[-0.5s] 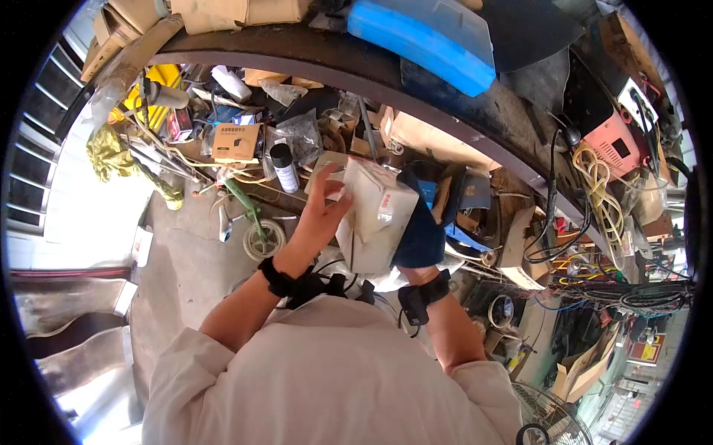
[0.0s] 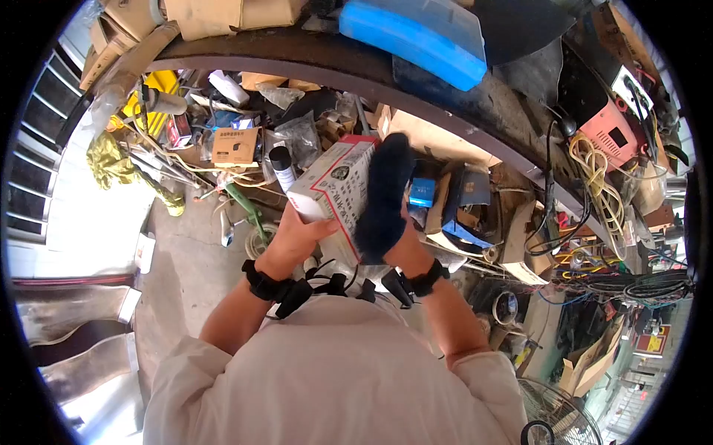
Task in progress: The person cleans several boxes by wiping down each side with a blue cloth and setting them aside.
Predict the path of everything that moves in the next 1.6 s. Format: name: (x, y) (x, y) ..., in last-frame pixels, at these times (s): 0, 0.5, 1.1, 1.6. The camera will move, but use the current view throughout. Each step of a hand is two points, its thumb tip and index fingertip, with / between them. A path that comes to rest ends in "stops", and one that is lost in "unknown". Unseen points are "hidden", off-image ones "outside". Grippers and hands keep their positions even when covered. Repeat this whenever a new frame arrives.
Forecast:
white box with red trim: (334, 195) (315, 195) (315, 179) (582, 44)
dark blue cloth: (384, 200) (358, 205) (403, 230) (557, 155)
left hand: (338, 225)/(332, 177) (327, 244)/(327, 179) (235, 217)/(270, 147) (365, 33)/outside
right hand: (355, 234)/(369, 183) (323, 251)/(338, 182) (388, 227)/(387, 172) (624, 128)/(601, 96)

